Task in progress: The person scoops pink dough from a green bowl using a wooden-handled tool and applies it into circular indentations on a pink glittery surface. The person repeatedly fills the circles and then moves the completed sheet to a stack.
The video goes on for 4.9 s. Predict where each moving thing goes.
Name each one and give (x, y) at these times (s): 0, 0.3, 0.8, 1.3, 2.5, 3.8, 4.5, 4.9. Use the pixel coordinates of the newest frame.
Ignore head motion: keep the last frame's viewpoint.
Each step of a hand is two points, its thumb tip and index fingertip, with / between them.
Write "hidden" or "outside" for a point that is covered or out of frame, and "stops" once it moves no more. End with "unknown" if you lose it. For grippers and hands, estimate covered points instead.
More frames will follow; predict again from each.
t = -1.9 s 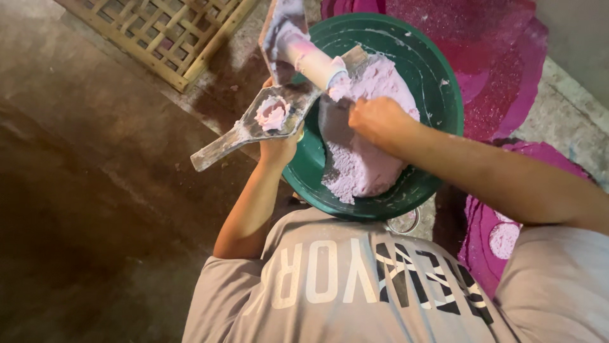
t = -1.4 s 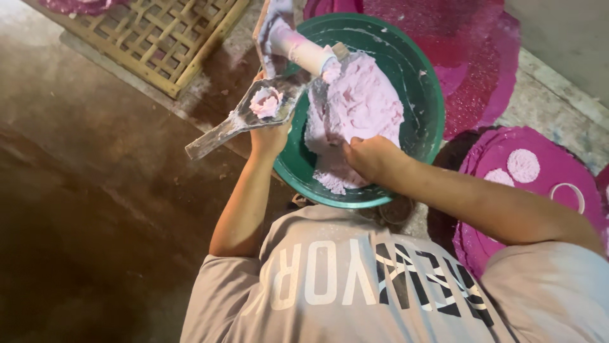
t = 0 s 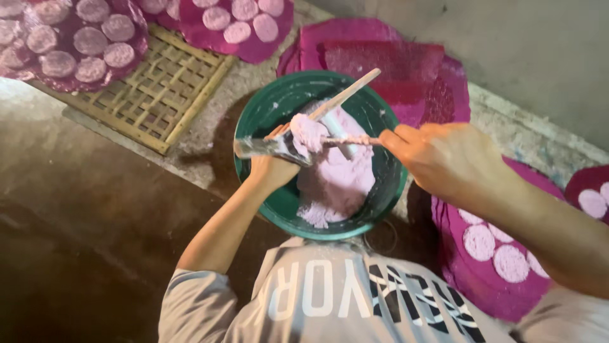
wooden press base with brass cylinder: (290, 146) (302, 156) (295, 148) (292, 147) (265, 127) (268, 101) (401, 219) (525, 289)
wooden press plunger with white piston: (325, 109) (350, 118) (345, 104) (348, 105) (297, 54) (286, 44) (538, 248) outside
wooden-handled knife: (354, 141) (350, 141) (342, 141) (331, 144) (330, 117) (373, 169) (353, 177) (342, 181)
left hand: (311, 149)/(305, 130) (323, 155)/(323, 121) (324, 152)/(319, 119) (318, 156)/(316, 118) (289, 111)/(280, 97) (282, 106)/(270, 77) (402, 229)/(418, 213) (545, 317)/(550, 289)
right hand: (410, 154)/(400, 145) (350, 168)/(345, 159) (377, 152)/(359, 144) (368, 162)/(364, 157) (347, 141)/(340, 109) (384, 175)/(368, 168) (521, 260)/(544, 236) outside

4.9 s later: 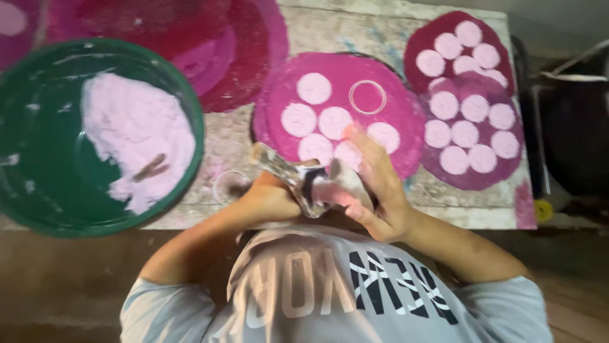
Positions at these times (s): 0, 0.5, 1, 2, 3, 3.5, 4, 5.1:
wooden press base with brass cylinder: (306, 185) (390, 117) (450, 102) (413, 88) (360, 109) (347, 109) (334, 89) (348, 82)
wooden press plunger with white piston: (347, 186) (429, 135) (488, 131) (446, 96) (390, 93) (376, 95) (364, 85) (381, 85)
pink mesh sheet with dough rounds: (338, 122) (338, 122) (319, 100) (333, 88) stops
round stack of pink mesh sheets: (338, 131) (332, 126) (320, 108) (331, 94) stops
left hand: (325, 203)/(328, 174) (305, 168)/(265, 156) (253, 94)/(255, 74) (329, 108)/(340, 88) (317, 49)/(329, 36) (301, 50)/(317, 49) (301, 31)/(313, 31) (323, 55)/(324, 37)
right hand: (352, 213)/(373, 152) (407, 199)/(388, 159) (430, 173)/(431, 139) (422, 149)/(404, 129) (423, 114)/(406, 138) (403, 112)/(388, 144) (385, 106)/(378, 128) (397, 120)/(372, 113)

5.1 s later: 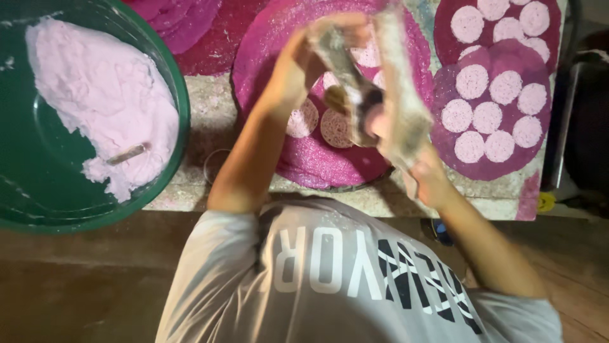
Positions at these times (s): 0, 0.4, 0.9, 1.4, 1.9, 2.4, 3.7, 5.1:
wooden press base with brass cylinder: (359, 100) (481, 116) (518, 153) (413, 147) (396, 120) (396, 102) (352, 98) (216, 35)
wooden press plunger with white piston: (402, 110) (513, 165) (543, 201) (454, 148) (429, 113) (425, 105) (388, 90) (209, 15)
white plastic ring: (340, 127) (343, 126) (381, 127) (398, 127) (398, 127) (398, 127) (388, 136) (244, 39)
left hand: (329, 61)/(333, 29) (348, 151)/(339, 93) (380, 151)/(376, 92) (398, 44)/(462, 48) (360, 34)/(371, 50) (372, 21)/(377, 39) (352, 138)/(342, 77) (258, 146)/(250, 126)
right hand: (418, 165)/(385, 137) (493, 209)/(460, 176) (519, 238)/(504, 181) (473, 173)/(437, 172) (451, 135)/(440, 164) (444, 125)/(443, 146) (411, 131)/(377, 113) (237, 65)/(260, 1)

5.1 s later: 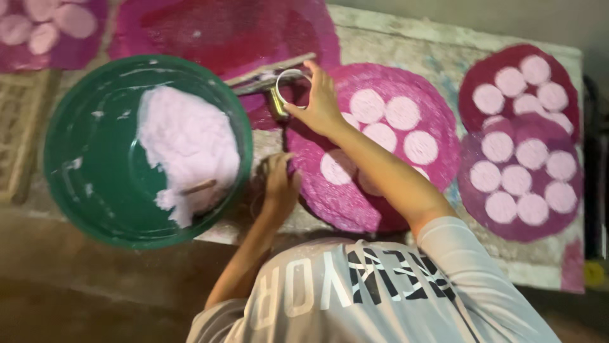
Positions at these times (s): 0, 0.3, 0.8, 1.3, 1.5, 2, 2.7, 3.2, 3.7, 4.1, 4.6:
wooden press base with brass cylinder: (274, 86) (271, 83) (271, 83) (271, 83) (271, 83) (271, 83) (271, 83) (271, 83) (271, 83) (273, 85) (306, 52)
wooden press plunger with white piston: (271, 72) (269, 70) (269, 70) (269, 70) (269, 70) (269, 70) (269, 70) (269, 70) (269, 70) (271, 74) (329, 36)
white plastic ring: (294, 90) (273, 100) (277, 119) stops
white plastic ring: (269, 195) (269, 195) (269, 195) (269, 195) (269, 195) (269, 195) (269, 195) (269, 195) (269, 195) (276, 211) (321, 181)
pink mesh sheet with dough rounds: (378, 141) (378, 141) (367, 140) (372, 141) (384, 143) (403, 145) (531, 215) (548, 235) (490, 223) stops
left hand: (298, 171)/(293, 154) (297, 171)/(293, 155) (304, 151)/(300, 130) (301, 140)/(296, 140) (309, 138)/(305, 134) (340, 128)/(334, 123) (499, 159)/(496, 153) (416, 150)/(418, 135) (252, 196)/(239, 182) (265, 209)/(260, 205) (308, 184)/(292, 148)
right hand: (288, 108)/(310, 62) (284, 105)/(307, 62) (428, 144)/(439, 136) (433, 125)/(436, 124) (443, 133)/(446, 133) (466, 152)/(465, 154) (608, 245)/(604, 243) (548, 207)/(555, 200) (314, 85)/(310, 67) (306, 82)/(290, 62) (337, 85)/(357, 50)

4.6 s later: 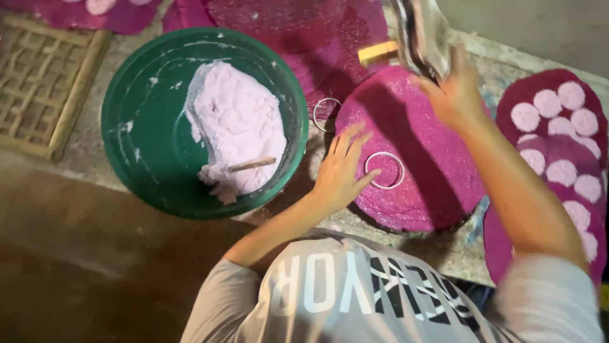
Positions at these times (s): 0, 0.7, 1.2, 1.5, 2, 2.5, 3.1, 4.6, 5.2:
wooden press base with brass cylinder: (404, 43) (366, 284) (214, 178) (178, 146) (148, 131) (198, 151) (157, 123) (158, 133) (177, 151)
wooden press plunger with white piston: (430, 30) (403, 318) (304, 187) (224, 76) (154, 72) (236, 98) (167, 45) (190, 74) (228, 118)
wooden-handled knife: (251, 165) (251, 165) (251, 165) (251, 165) (238, 180) (238, 150) (225, 130) (297, 124) (240, 161)
left hand: (374, 171)/(365, 134) (351, 264)/(361, 247) (221, 210)/(239, 200) (212, 162)/(205, 139) (172, 131)/(142, 108) (216, 154)/(198, 108) (181, 108)/(146, 70) (170, 154)/(176, 130) (222, 161)/(206, 120)
right hand: (417, 80)/(445, 48) (439, 279)/(433, 261) (360, 135)/(366, 140) (274, 154)/(274, 109) (246, 194)/(237, 181) (247, 162)/(251, 160) (230, 170)/(223, 133) (286, 143)/(282, 125) (237, 169)/(233, 153)

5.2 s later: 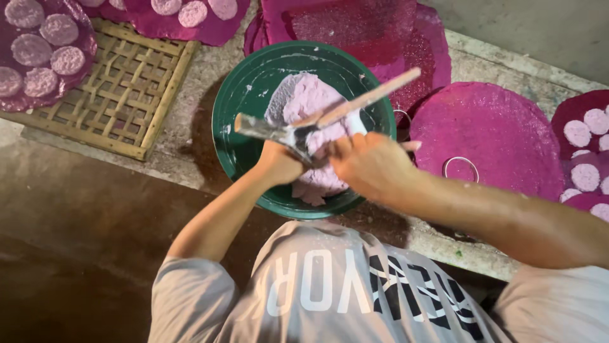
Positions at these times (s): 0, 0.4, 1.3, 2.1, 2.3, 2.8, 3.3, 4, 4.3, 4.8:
wooden press base with brass cylinder: (293, 138) (301, 130) (289, 108) (418, 179) (488, 192) (568, 158) (571, 180) (517, 162) (523, 158) (506, 153)
wooden press plunger with white piston: (344, 111) (346, 90) (299, 37) (573, 168) outside outside outside (549, 151) (557, 150) (538, 148)
wooden-handled knife: (324, 155) (330, 133) (331, 129) (302, 165) stops
left hand: (329, 151)/(319, 112) (318, 142)/(313, 106) (297, 105)/(283, 73) (444, 193)/(454, 176) (510, 211)/(507, 198) (588, 187)/(587, 166) (542, 124)/(566, 103) (470, 96)/(481, 96) (478, 99)/(489, 100) (472, 88)/(487, 90)
right hand: (353, 158)/(348, 144) (367, 152)/(365, 143) (344, 146)/(341, 127) (554, 176)/(606, 106) (598, 244)/outside outside outside/(585, 201) (587, 167)/(557, 202) (590, 164)/(563, 193) (571, 164)/(546, 197)

